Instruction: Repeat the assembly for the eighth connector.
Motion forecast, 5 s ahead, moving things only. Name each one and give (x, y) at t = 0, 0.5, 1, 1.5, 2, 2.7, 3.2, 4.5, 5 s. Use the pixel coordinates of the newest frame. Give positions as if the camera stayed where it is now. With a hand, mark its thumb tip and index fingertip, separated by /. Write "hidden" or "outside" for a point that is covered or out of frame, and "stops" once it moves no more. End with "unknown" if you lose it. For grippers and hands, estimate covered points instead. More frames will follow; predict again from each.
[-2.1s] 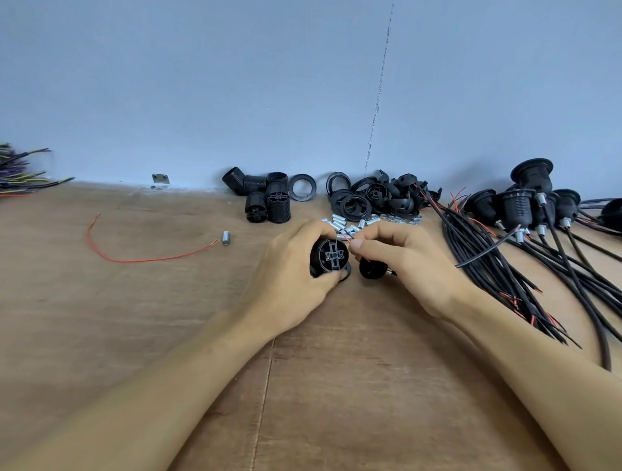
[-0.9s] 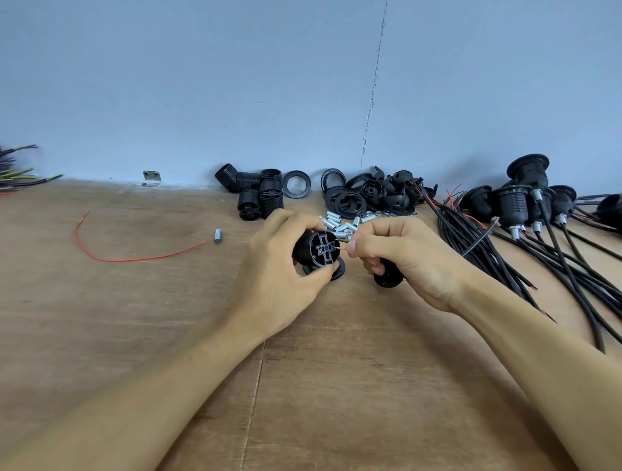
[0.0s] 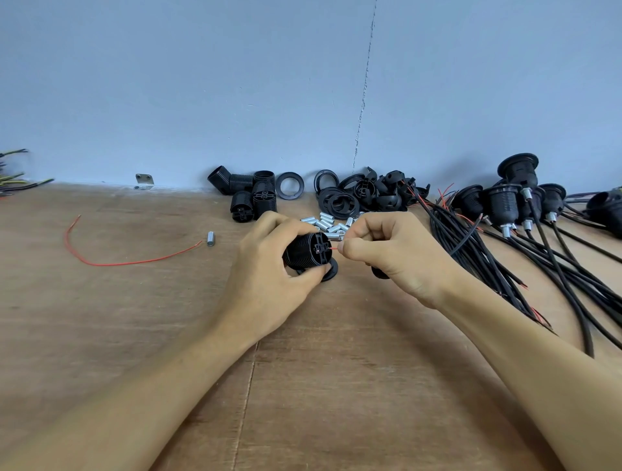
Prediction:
black socket cap with metal stem: (380, 272) (379, 272) (370, 245) hidden hidden (368, 255) (361, 255) (361, 262) hidden
black two-wire cable: (464, 241) (464, 241) (457, 239) (452, 245) (450, 267) (457, 257) (449, 265) stops
left hand: (323, 265)/(316, 237) (323, 265)/(318, 235) (330, 270)/(325, 235) (332, 274)/(330, 237) (329, 266)/(328, 236) (320, 264)/(322, 233) (334, 268)/(329, 241) (333, 266)/(326, 239) (330, 263)/(314, 235)
right hand: (338, 247)/(347, 254) (338, 246)/(346, 255) (332, 244)/(334, 246) (328, 244)/(334, 244) (328, 242)/(342, 255) (337, 248)/(337, 252) (331, 244)/(337, 251) (330, 248)/(329, 259) (325, 242)/(324, 243)

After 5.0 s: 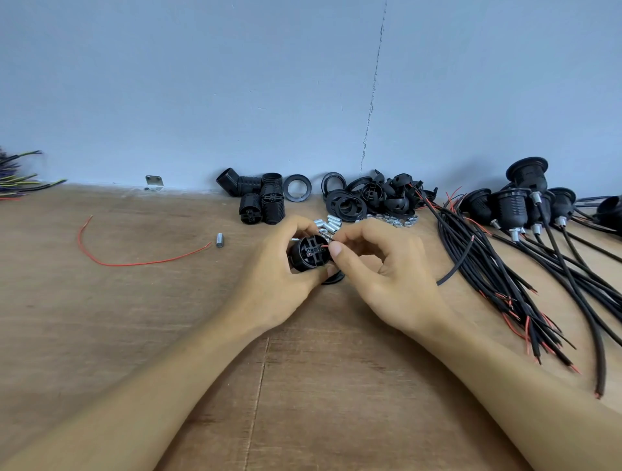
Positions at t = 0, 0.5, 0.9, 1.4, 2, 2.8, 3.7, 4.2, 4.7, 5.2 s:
black socket cap with metal stem: hidden hidden hidden hidden hidden hidden (375, 264) (359, 251) (349, 245) (347, 239)
black two-wire cable: (454, 270) (457, 274) (459, 276) (461, 276) (460, 278) (460, 276) (358, 257) (389, 261) (384, 251) (385, 239)
left hand: (339, 266)/(323, 238) (325, 266)/(319, 238) (323, 265)/(323, 239) (323, 267)/(329, 237) (320, 268)/(328, 243) (315, 269)/(326, 249) (326, 264)/(314, 237) (305, 232)/(315, 220) (320, 255)/(321, 233) (316, 249)/(321, 233)
right hand: (335, 245)/(333, 246) (333, 252)/(332, 253) (337, 259)/(337, 259) (339, 262)/(341, 262) (333, 260)/(334, 263) (335, 259)/(335, 264) (361, 285)/(361, 253) (351, 264)/(348, 241) (341, 262)/(338, 215) (343, 259)/(338, 209)

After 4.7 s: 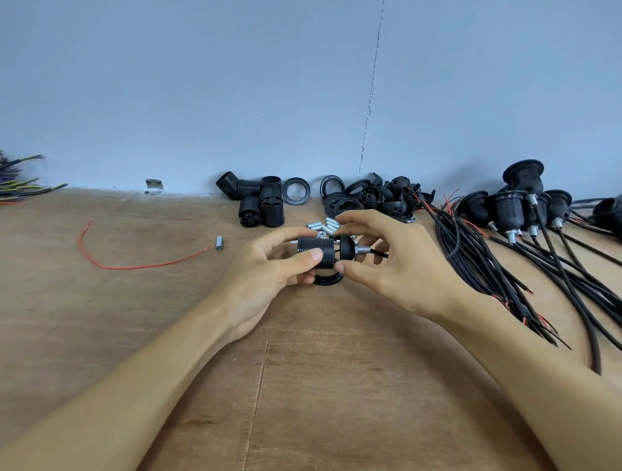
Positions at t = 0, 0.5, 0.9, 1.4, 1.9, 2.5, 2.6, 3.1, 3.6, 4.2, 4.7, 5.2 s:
black threaded socket body: (316, 253) (314, 250) (314, 252) (311, 253) (312, 254) (310, 255) (310, 254) (321, 252) (345, 240) (328, 251) stops
black socket cap with metal stem: (347, 248) (345, 241) (346, 246) (341, 249) (337, 252) (332, 254) (332, 252) (341, 252) (369, 244) (355, 255) (354, 251) (356, 249)
black two-wire cable: (381, 253) (382, 242) (381, 248) (376, 253) (372, 258) (368, 262) (368, 261) (438, 264) (462, 255) (454, 263) stops
black plastic ring: (325, 275) (325, 275) (325, 275) (325, 275) (325, 275) (325, 275) (325, 275) (325, 275) (322, 268) (313, 249) (316, 242) (310, 246)
left hand: (318, 257)/(319, 236) (314, 251)/(320, 235) (313, 244)/(321, 247) (310, 230)/(322, 256) (310, 234)/(321, 257) (308, 232)/(321, 255) (306, 231)/(320, 255) (318, 228)/(326, 254) (334, 275)/(317, 254) (318, 264)/(315, 230) (307, 239)/(309, 228) (305, 246)/(307, 232)
right hand: (339, 264)/(336, 217) (341, 261)/(336, 212) (341, 263)/(336, 215) (338, 260)/(330, 219) (333, 265)/(328, 222) (325, 269)/(327, 236) (323, 269)/(327, 238) (323, 262)/(325, 233) (348, 250)/(350, 224) (334, 260)/(336, 233) stops

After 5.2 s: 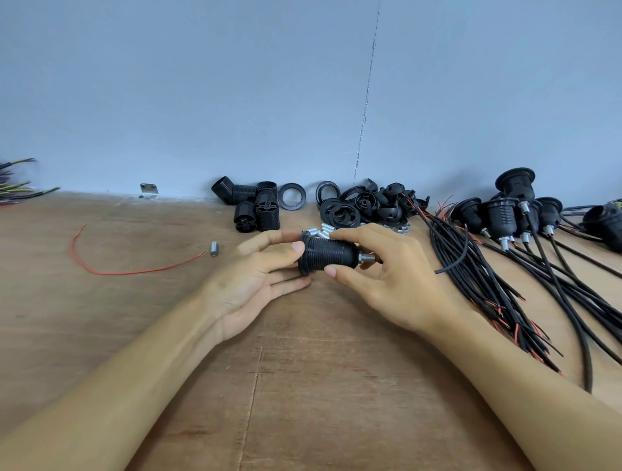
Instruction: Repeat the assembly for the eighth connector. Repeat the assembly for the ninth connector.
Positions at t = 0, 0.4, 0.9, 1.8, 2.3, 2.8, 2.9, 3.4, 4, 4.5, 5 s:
black threaded socket body: (324, 253) (330, 260) (336, 267) (334, 260) (331, 260) (327, 254) (328, 265) (330, 264) (309, 231) (315, 228) (367, 149)
black socket cap with metal stem: (351, 255) (352, 266) (359, 275) (357, 265) (353, 266) (349, 261) (348, 272) (349, 272) (330, 231) (341, 227) (388, 159)
black two-wire cable: (449, 267) (451, 265) (458, 266) (433, 239) (432, 254) (433, 252) (430, 258) (415, 235) (420, 241) (426, 247) (461, 239)
black plastic ring: (305, 253) (314, 259) (319, 265) (318, 257) (315, 256) (312, 251) (312, 262) (315, 259) (292, 231) (299, 226) (359, 145)
left hand: (300, 252)/(303, 238) (312, 272)/(316, 237) (313, 277)/(321, 240) (318, 281)/(326, 233) (318, 278)/(324, 233) (313, 274)/(320, 234) (314, 278)/(319, 238) (317, 272)/(319, 235) (291, 236)/(299, 224) (292, 228)/(312, 218) (312, 245)/(323, 256)
right hand: (330, 266)/(331, 234) (343, 244)/(342, 245) (341, 250)/(358, 269) (328, 277)/(330, 231) (329, 284)/(334, 222) (328, 274)/(330, 226) (321, 290)/(326, 228) (328, 288)/(332, 231) (328, 248)/(338, 243) (326, 219)/(320, 230) (382, 162)/(389, 153)

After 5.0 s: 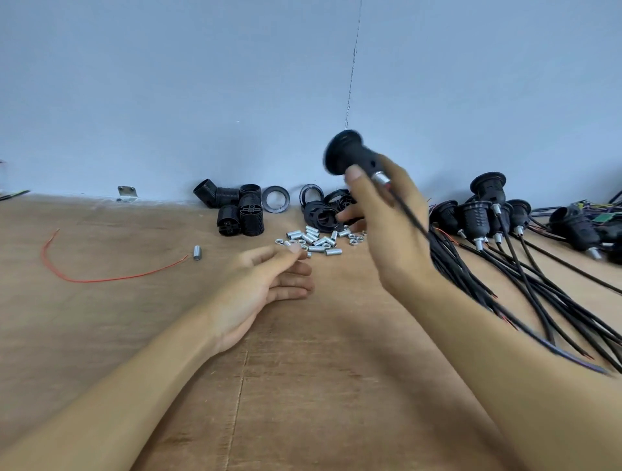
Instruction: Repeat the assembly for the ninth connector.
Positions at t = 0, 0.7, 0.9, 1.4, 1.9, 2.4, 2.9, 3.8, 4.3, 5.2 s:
black threaded socket body: (350, 156) (437, 214) stops
black socket cap with metal stem: (369, 166) (432, 216) (447, 227) stops
black two-wire cable: (437, 245) (492, 274) (502, 280) stops
black plastic ring: (342, 151) (431, 208) stops
silver threaded tube: hidden (305, 253) (305, 253) (305, 253) (310, 267) (314, 281) (318, 287) (315, 272) (314, 264) (314, 266)
small silver nut: hidden hidden hidden hidden (328, 259) (318, 278) (347, 260) (329, 258) (319, 257) (321, 263)
left hand: (297, 250)/(308, 259) (302, 257)/(310, 263) (302, 265)/(309, 264) (306, 275)/(314, 270) (302, 276)/(311, 265) (318, 285)/(325, 281) (318, 285)/(321, 285) (311, 275)/(315, 273) (309, 269)/(312, 266) (306, 268)/(315, 266)
right hand: (364, 168)/(371, 159) (441, 214)/(419, 211) (387, 218)/(382, 219) (346, 240)/(343, 243) (326, 248)/(328, 250) (318, 267)/(319, 277) (349, 244)/(340, 246) (331, 259)/(330, 253) (321, 258)/(322, 250) (324, 267)/(318, 254)

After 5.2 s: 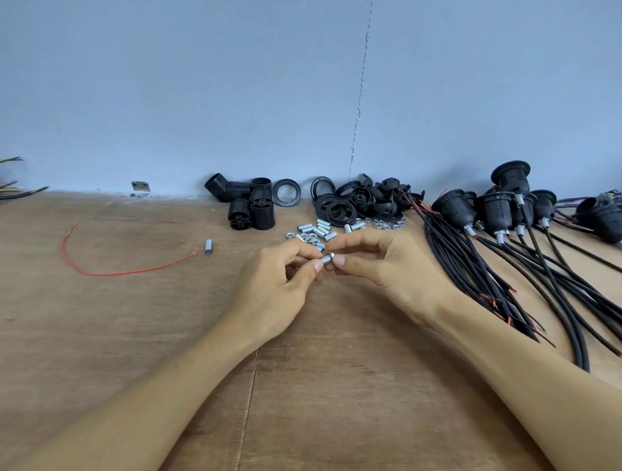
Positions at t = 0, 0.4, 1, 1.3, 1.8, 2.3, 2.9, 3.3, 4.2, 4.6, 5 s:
right hand: (336, 261)/(329, 247) (335, 260)/(328, 249) (332, 255)/(326, 257) (332, 259)/(324, 249) (330, 246)/(328, 268) (335, 234)/(335, 269) (336, 232)/(337, 271) (350, 222)/(341, 269) (329, 250)/(334, 272) (330, 249)/(335, 268) (335, 241)/(339, 267)

